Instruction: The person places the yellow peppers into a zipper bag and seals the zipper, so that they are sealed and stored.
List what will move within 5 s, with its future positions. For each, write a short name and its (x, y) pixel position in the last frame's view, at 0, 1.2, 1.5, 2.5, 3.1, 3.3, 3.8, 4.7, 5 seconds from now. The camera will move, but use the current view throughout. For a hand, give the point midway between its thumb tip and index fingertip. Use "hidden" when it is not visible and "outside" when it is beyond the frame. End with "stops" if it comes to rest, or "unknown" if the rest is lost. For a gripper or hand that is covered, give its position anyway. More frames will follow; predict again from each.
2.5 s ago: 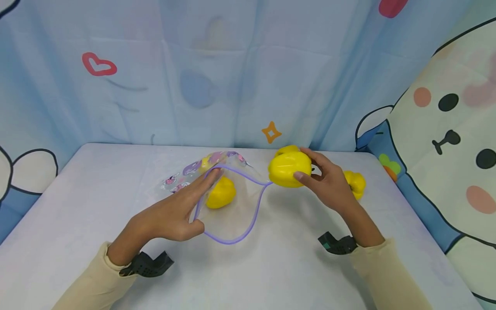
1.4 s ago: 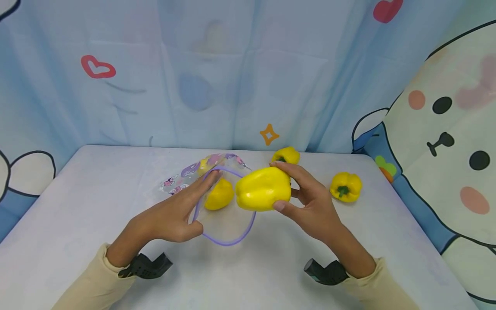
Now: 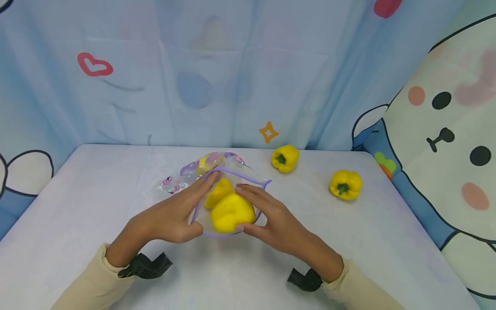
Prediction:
yellow bell pepper: (233, 214) (227, 201) stops
yellow bell pepper: (285, 158) (285, 158) (285, 158) (285, 158) (285, 157) (286, 157) (285, 157) (275, 154) (273, 153)
right hand: (251, 209) (283, 182) (288, 175) (300, 153) (301, 150) (302, 150) (301, 152) (292, 151) (292, 151)

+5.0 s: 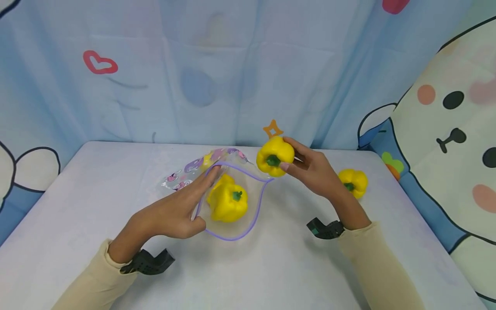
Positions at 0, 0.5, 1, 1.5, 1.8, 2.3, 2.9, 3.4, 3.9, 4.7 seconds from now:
yellow bell pepper: (275, 157) (273, 164) (255, 191) (235, 207) (232, 202) (232, 194) (233, 185) (240, 179) (241, 177) (242, 175)
right hand: (297, 151) (297, 159) (278, 182) (256, 199) (254, 196) (253, 190) (256, 181) (263, 175) (264, 175) (268, 174)

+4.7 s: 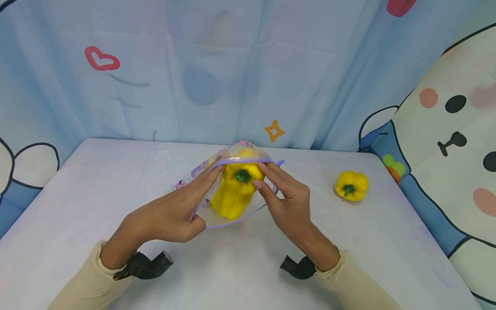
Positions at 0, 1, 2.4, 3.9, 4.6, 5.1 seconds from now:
clear zipper bag with purple seal: (230, 184) (229, 185) (228, 197) (227, 201) stops
yellow bell pepper: (232, 202) (232, 202) (220, 211) (213, 220) stops
yellow bell pepper: (244, 174) (244, 173) (240, 183) (242, 191) stops
yellow bell pepper: (215, 201) hidden (207, 201) stops
left hand: (225, 190) (226, 191) (217, 182) stops
right hand: (270, 174) (264, 177) (281, 186) (361, 169) (371, 178) (365, 179)

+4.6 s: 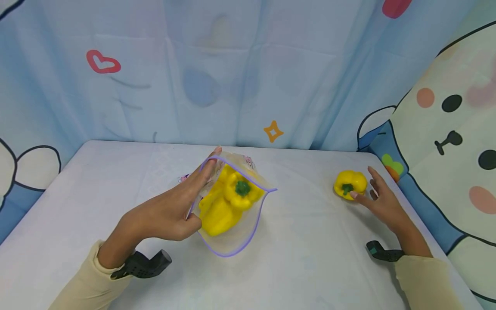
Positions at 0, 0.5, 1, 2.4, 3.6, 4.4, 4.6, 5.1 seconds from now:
yellow bell pepper: (350, 185) (346, 186) (335, 184) (299, 185) (235, 211) (227, 202) (226, 200) (231, 192)
right hand: (369, 178) (363, 179) (351, 176) (325, 181) (260, 213) (246, 206) (244, 202) (250, 189)

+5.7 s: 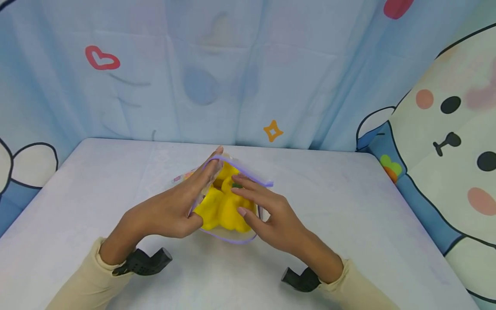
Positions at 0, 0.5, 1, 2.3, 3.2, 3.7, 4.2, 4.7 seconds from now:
clear zipper bag with purple seal: (225, 198) (224, 203) (222, 203) (234, 195) (235, 189) (236, 202) (244, 202) (245, 201)
yellow bell pepper: (208, 209) (209, 207) (208, 207) (212, 203) (208, 200) (207, 227) (223, 224) (219, 227)
yellow bell pepper: (234, 184) (235, 187) (235, 188) (253, 187) (253, 201) (260, 227) (272, 228) (272, 242)
yellow bell pepper: (234, 213) (233, 217) (232, 219) (237, 205) (230, 184) (228, 197) (250, 191) (251, 199)
right hand: (250, 199) (275, 200) (268, 202) (298, 176) (325, 165) (332, 161) (334, 157) (338, 149)

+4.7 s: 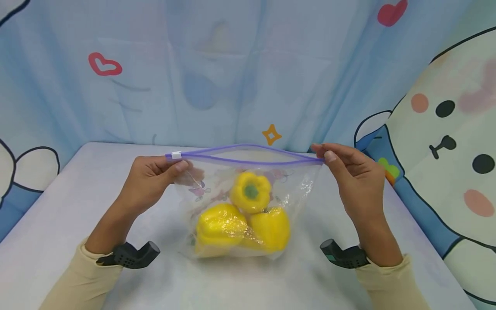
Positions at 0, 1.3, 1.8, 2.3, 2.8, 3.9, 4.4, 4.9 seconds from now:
left hand: (208, 168) (207, 171) (205, 173) (206, 174) (206, 172) (200, 169) stops
right hand: (334, 151) (194, 155) (190, 159) (194, 161) (205, 160) (240, 159) (258, 158) (276, 158)

